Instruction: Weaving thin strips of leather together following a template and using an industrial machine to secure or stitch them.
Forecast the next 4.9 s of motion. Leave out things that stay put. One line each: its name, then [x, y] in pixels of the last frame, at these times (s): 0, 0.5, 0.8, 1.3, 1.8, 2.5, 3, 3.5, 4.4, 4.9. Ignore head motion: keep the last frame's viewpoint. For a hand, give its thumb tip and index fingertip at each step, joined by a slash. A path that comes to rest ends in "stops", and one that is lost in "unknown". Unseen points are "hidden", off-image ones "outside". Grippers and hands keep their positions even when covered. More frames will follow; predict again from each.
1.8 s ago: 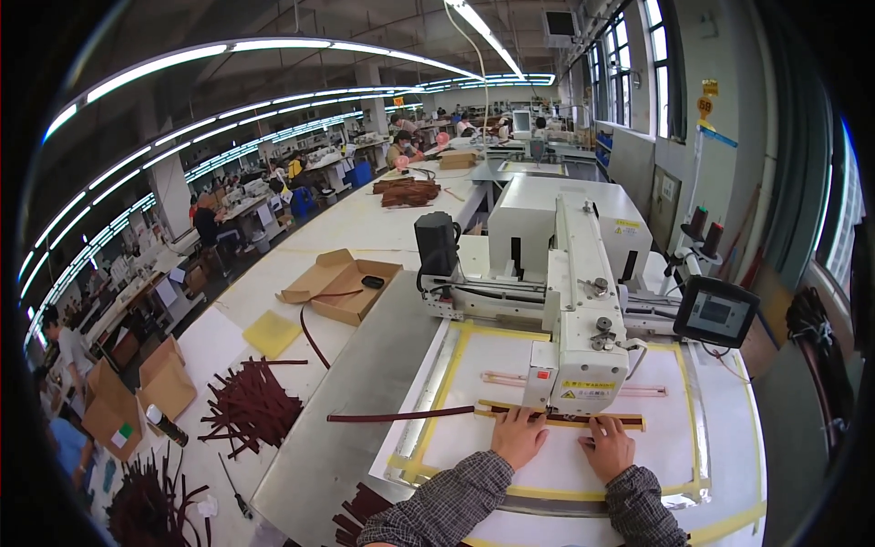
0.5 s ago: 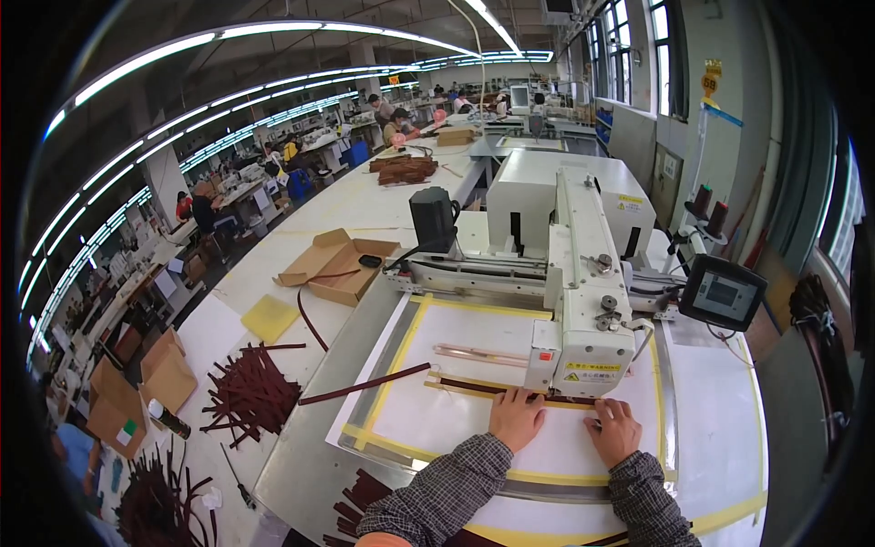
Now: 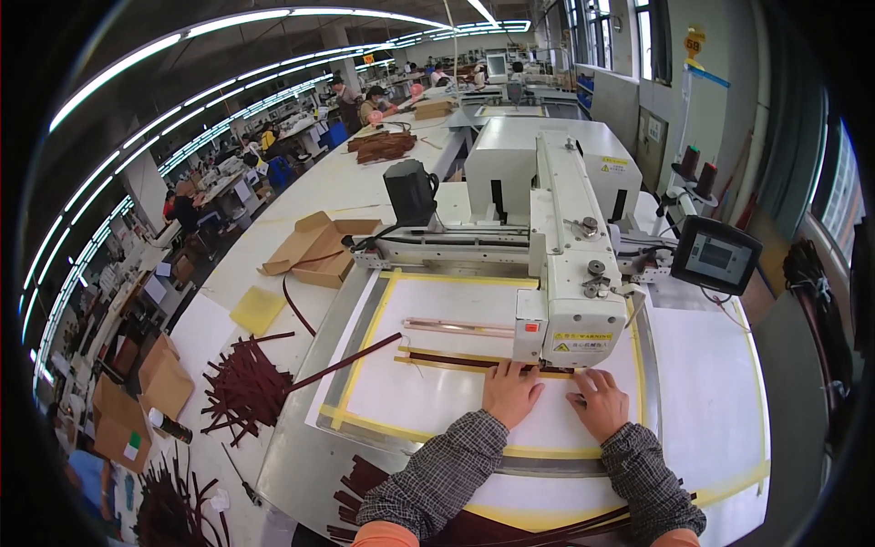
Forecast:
maroon leather strip: [344, 361] [344, 361] [344, 361] [320, 345] hidden hidden [432, 445] outside hidden hidden
maroon leather strip: [485, 364] [483, 359] [502, 363] [476, 360] [516, 409] [570, 434] [563, 456] stops
left hand: [540, 386]/[535, 368] [527, 382]/[528, 365] [411, 343]/[415, 324] [306, 346]/[305, 343] [409, 415]/[407, 407] [454, 443]/[459, 433] [404, 448]/[400, 428] outside [264, 461]/[257, 450] outside/[413, 531]
right hand: [570, 397]/[578, 376] [563, 395]/[574, 380] [570, 396]/[577, 384] [557, 403]/[564, 400] [532, 381]/[511, 396] [476, 460]/[471, 475] [478, 479]/[485, 480] [543, 431]/[544, 422] [538, 439]/[540, 427] [571, 491]/[566, 467]

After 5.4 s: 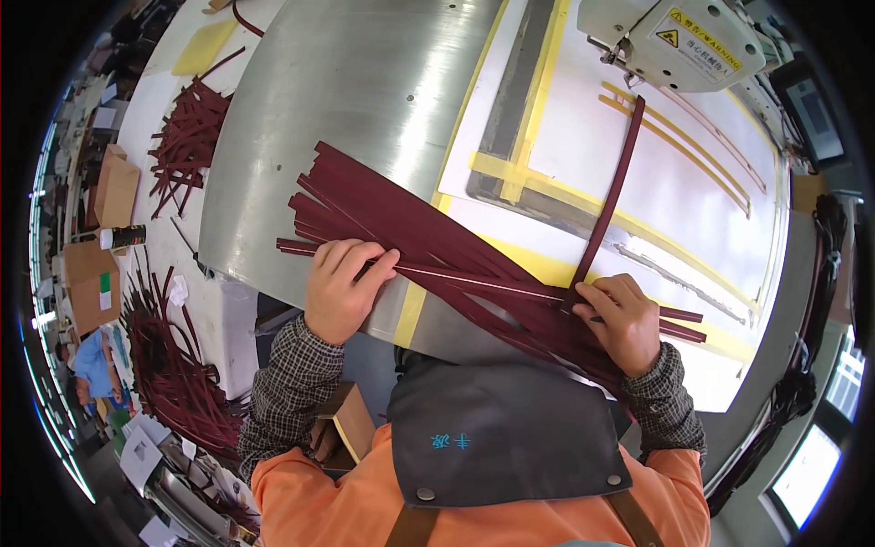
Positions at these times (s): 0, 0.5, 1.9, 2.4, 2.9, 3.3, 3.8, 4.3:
bunch of long maroon leather strips: [472, 273] [474, 276] [479, 288] [485, 293] [484, 296] [492, 292] [501, 272] [498, 279]
left hand: [390, 275]/[394, 252] [388, 247]/[394, 235] [436, 304]/[452, 290] [454, 270]/[455, 265] [453, 290]/[462, 263] [471, 271]/[497, 236] [495, 226]/[490, 215] [493, 266]/[515, 257]
right hand: [582, 310]/[583, 286] [595, 303]/[596, 290] [560, 370]/[554, 345] [583, 327]/[582, 316] [585, 341]/[592, 315] [585, 352]/[599, 334] [628, 304]/[631, 301] [622, 338]/[630, 321]

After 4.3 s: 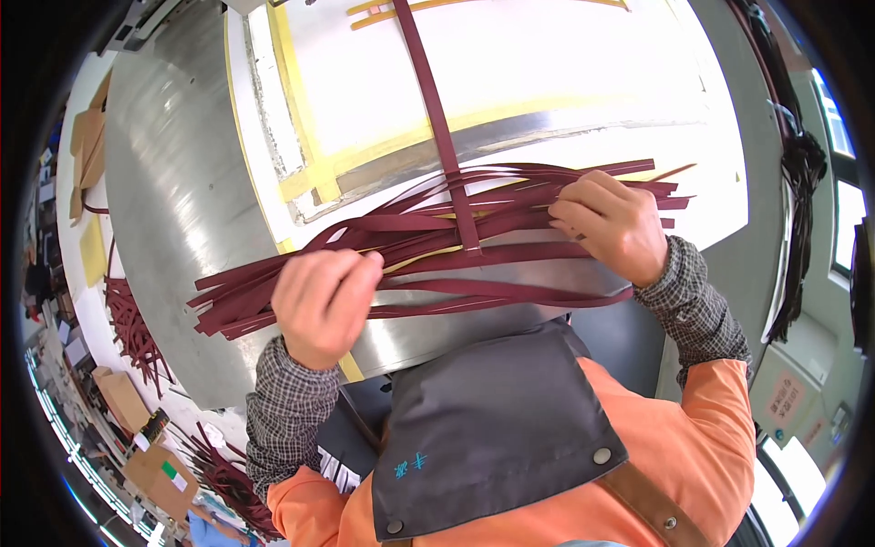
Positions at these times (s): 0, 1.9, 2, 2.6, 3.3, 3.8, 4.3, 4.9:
bunch of long maroon leather strips: [437, 239] [454, 237] [453, 238] [453, 237] [448, 246] [430, 245] [420, 246] [420, 246]
long maroon leather strip: hidden hidden hidden hidden hidden hidden [457, 258] [425, 235]
left hand: [369, 266]/[372, 248] [385, 297]/[392, 268] [386, 301]/[395, 273] [408, 324]/[407, 295] [397, 307]/[400, 290] [376, 283]/[375, 298] [382, 299]/[379, 272] [288, 294]/[288, 270]
right hand: [566, 230]/[559, 210] [584, 265]/[571, 250] [585, 269]/[571, 254] [565, 324]/[561, 306] [581, 276]/[574, 257] [576, 258]/[577, 239] [553, 224]/[557, 212] [587, 174]/[592, 176]

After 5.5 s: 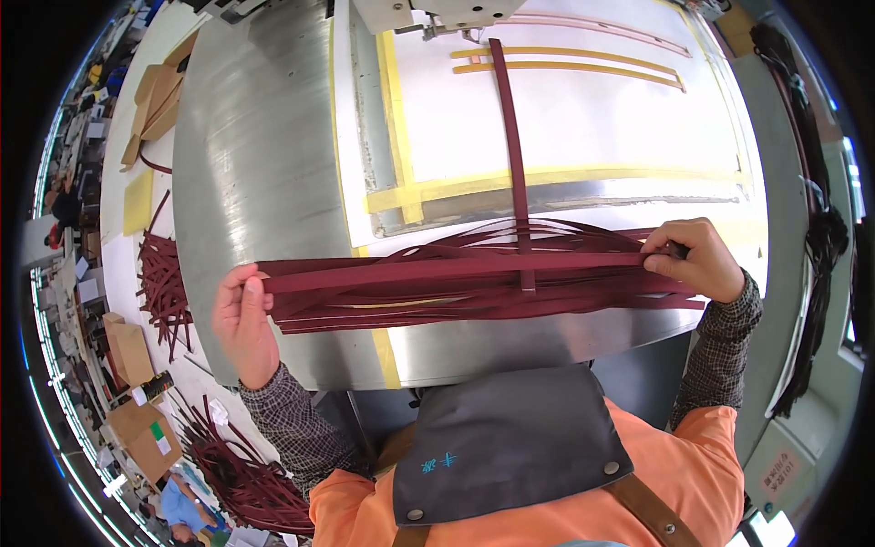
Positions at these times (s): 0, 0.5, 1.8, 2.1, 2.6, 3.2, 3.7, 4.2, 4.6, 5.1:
long maroon leather strip: [451, 269] [470, 333] stops
left hand: [248, 282]/[248, 266] [197, 323]/[198, 305] [416, 274]/[415, 260] [418, 281]/[419, 274] [408, 272]/[408, 258] [406, 277]/[405, 264] [398, 264]/[394, 248] [415, 304]/[417, 288] [405, 316]/[417, 299] [414, 290]/[412, 279]
right hand: [650, 264]/[652, 250] [670, 297]/[668, 287] [609, 304]/[613, 300] [600, 314]/[601, 310] [597, 312]/[599, 308] [596, 310]/[598, 305] stops

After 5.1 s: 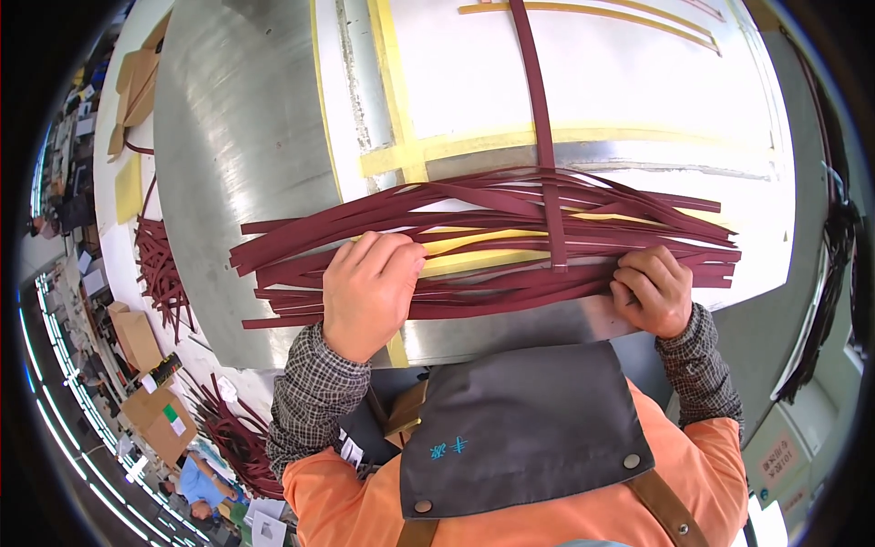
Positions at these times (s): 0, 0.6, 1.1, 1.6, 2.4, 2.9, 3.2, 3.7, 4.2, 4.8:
bunch of long maroon leather strips: [488, 248] [487, 249] [484, 250] [484, 250] [476, 250] [480, 256] [470, 258] [463, 258] [460, 261] [455, 260]
left hand: [420, 262]/[417, 250] [419, 282]/[417, 261] [410, 254]/[408, 232] [406, 252]/[405, 232] [373, 225]/[364, 203] [364, 272]/[363, 260] [373, 277]/[364, 256] [351, 256]/[348, 242] [355, 280]/[340, 258] [346, 292]/[355, 266]

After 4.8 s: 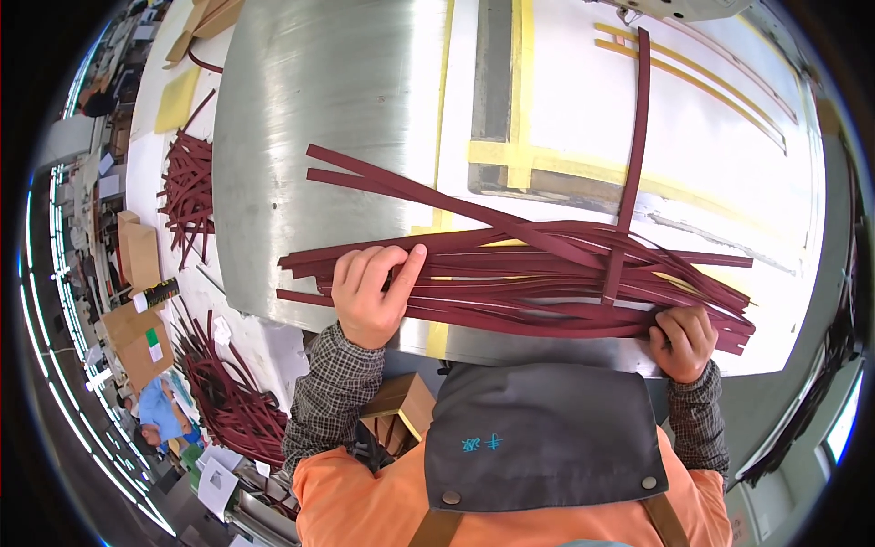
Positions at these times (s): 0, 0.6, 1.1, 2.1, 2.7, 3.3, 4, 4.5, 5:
bunch of long maroon leather strips: [520, 267] [503, 252] [501, 252] [413, 212] stops
long maroon leather strip: [503, 325] [503, 325] [494, 306] [533, 331] [478, 259] [351, 449] hidden hidden hidden
left hand: [397, 266]/[419, 244] [401, 258]/[410, 233] [409, 304]/[411, 288] [501, 372]/[503, 371] [523, 383]/[493, 343] [339, 459]/[334, 454] [354, 436]/[351, 438] [329, 450]/[325, 452] [282, 424]/[283, 425]
right hand: [656, 322]/[662, 316] [660, 319]/[664, 313] [645, 330]/[655, 315] [640, 354]/[642, 334] [498, 373]/[492, 367] [455, 347]/[446, 345] [443, 329]/[434, 324] [431, 322]/[424, 310] [432, 319]/[424, 311]

